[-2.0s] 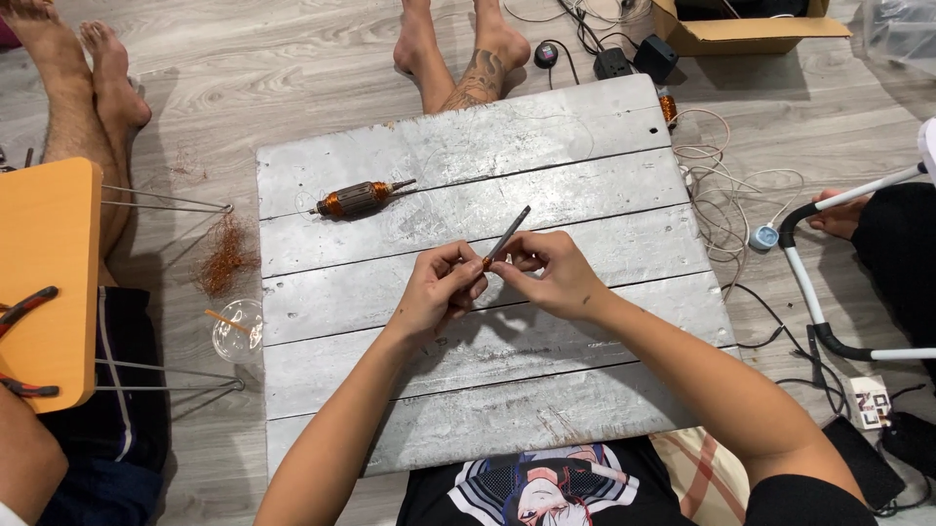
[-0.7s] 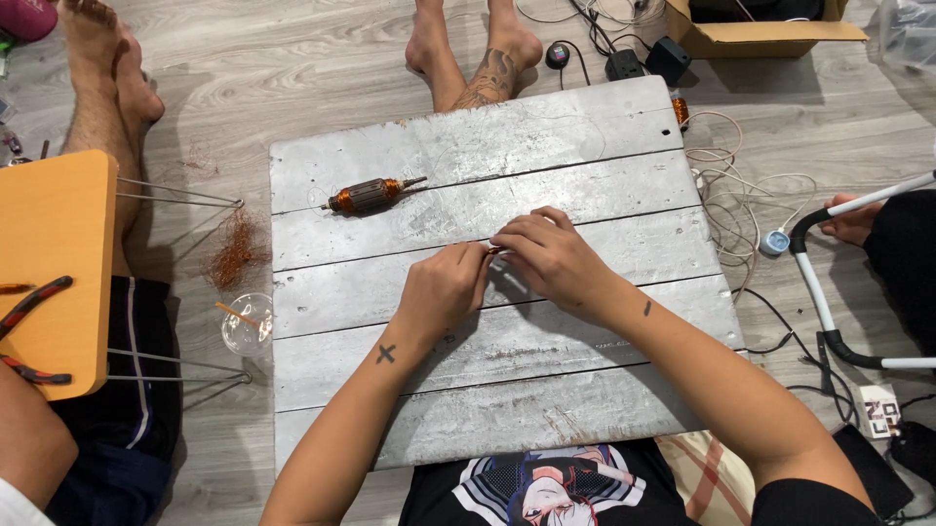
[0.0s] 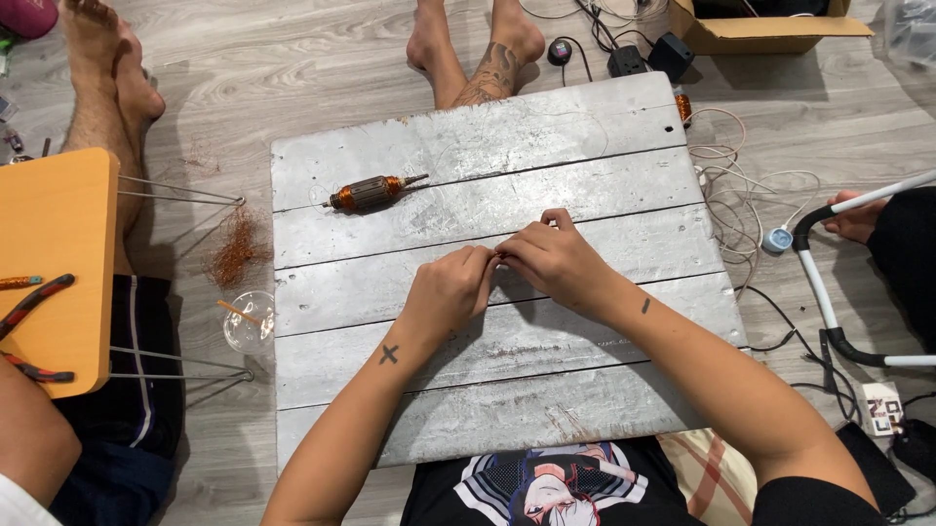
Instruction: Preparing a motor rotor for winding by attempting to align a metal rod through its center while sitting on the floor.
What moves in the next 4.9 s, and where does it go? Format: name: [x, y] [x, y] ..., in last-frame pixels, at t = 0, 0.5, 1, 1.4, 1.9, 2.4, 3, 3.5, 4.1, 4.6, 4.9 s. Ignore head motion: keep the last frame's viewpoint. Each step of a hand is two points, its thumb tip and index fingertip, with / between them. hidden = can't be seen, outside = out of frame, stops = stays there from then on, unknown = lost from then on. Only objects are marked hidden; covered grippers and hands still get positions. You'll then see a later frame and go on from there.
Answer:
thin metal rod with copper coil: [497, 259] [486, 270] [498, 262] [497, 259] [495, 263] [492, 260] [492, 247] [485, 214] [469, 231] [471, 240] [467, 242]
left hand: [494, 256]/[490, 261] [479, 273]/[483, 295] [484, 266]/[494, 251] [487, 263]/[492, 255] [488, 265]/[490, 263] [493, 271]/[491, 252] [481, 251]/[483, 245] [490, 234]/[419, 174] [477, 253]/[481, 210] [488, 251]/[484, 232] [490, 254]/[475, 217]
right hand: [504, 255]/[499, 248] [495, 269]/[494, 265] [508, 263]/[506, 255] [508, 259]/[501, 250] [506, 259]/[503, 257] [508, 260]/[503, 259] [516, 245]/[512, 237] [524, 229]/[514, 232] [504, 258]/[491, 283] [505, 252]/[490, 255] [511, 249]/[496, 252]

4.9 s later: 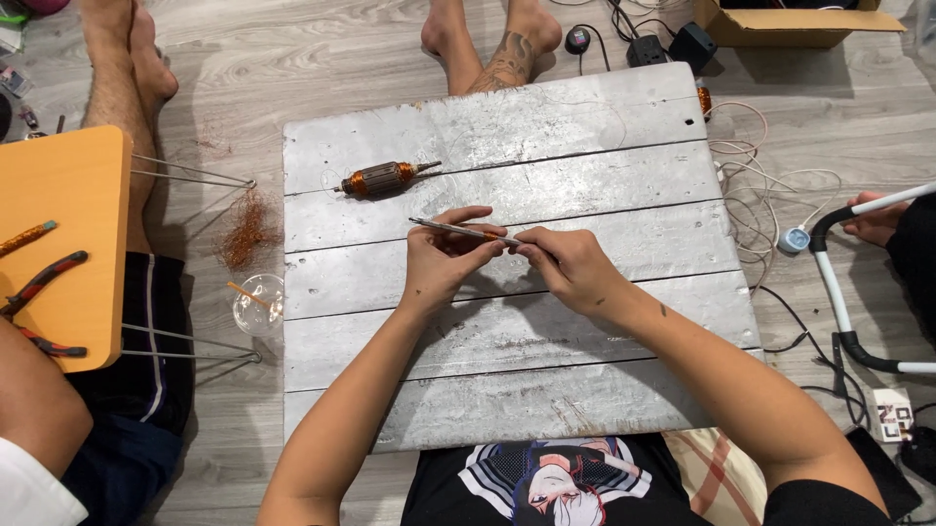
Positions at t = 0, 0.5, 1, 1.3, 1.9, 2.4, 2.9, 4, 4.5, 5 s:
thin metal rod with copper coil: [478, 234] [485, 237] [507, 231] [508, 239] [508, 248] [507, 245] [508, 242] [504, 219] [504, 229] [505, 245]
left hand: [502, 247]/[487, 209] [492, 247]/[480, 199] [485, 235]/[487, 226] [493, 246]/[495, 237] [499, 253]/[502, 246] [496, 253]/[501, 245] [499, 250]/[499, 241] [474, 229]/[475, 221] [489, 242]/[491, 215] [502, 246]/[500, 242]
right hand: [524, 242]/[508, 245] [529, 240]/[520, 241] [534, 233]/[535, 230] [528, 238]/[531, 234] [524, 251]/[523, 250] [526, 247]/[524, 247] [517, 248]/[514, 232] [540, 220]/[552, 168] [528, 228]/[528, 221] [527, 247]/[523, 249]

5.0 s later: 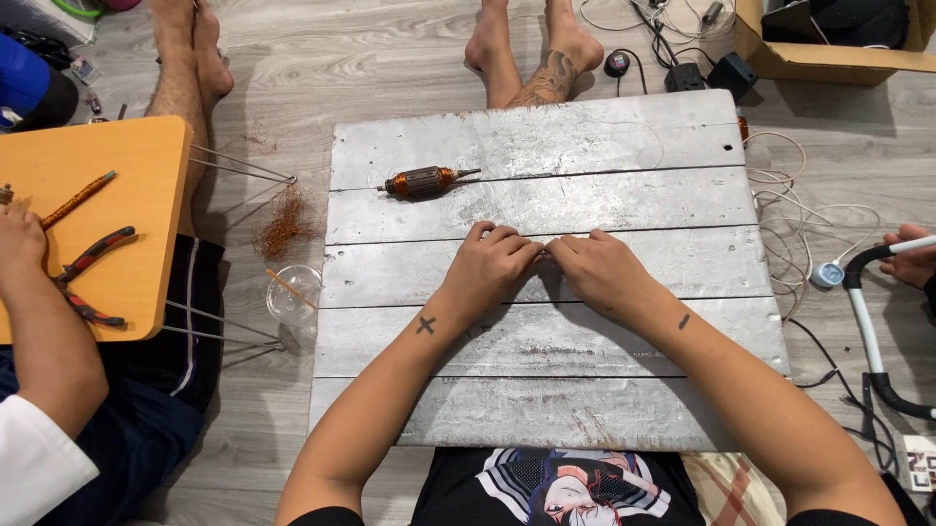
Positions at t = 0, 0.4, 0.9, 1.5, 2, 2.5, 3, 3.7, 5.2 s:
left hand: [540, 253]/[538, 249] [539, 255]/[538, 249] [538, 256]/[536, 250] [534, 261]/[534, 251] [534, 261]/[534, 251] [531, 268]/[535, 244] [529, 268]/[533, 255] [528, 274]/[532, 251] [540, 271]/[545, 245]
right hand: [564, 255]/[560, 257] [568, 254]/[564, 265] [752, 260]/[734, 259] outside unknown

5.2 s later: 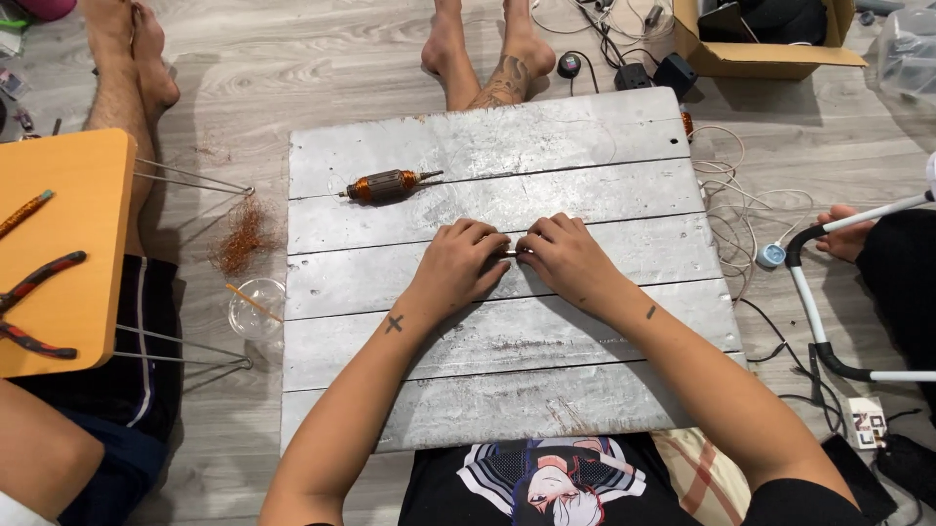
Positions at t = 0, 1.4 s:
thin metal rod with copper coil: [512, 253] [493, 254]
left hand: [502, 266]/[506, 240] [406, 190]/[402, 168]
right hand: [521, 259]/[524, 248] [575, 149]/[570, 148]

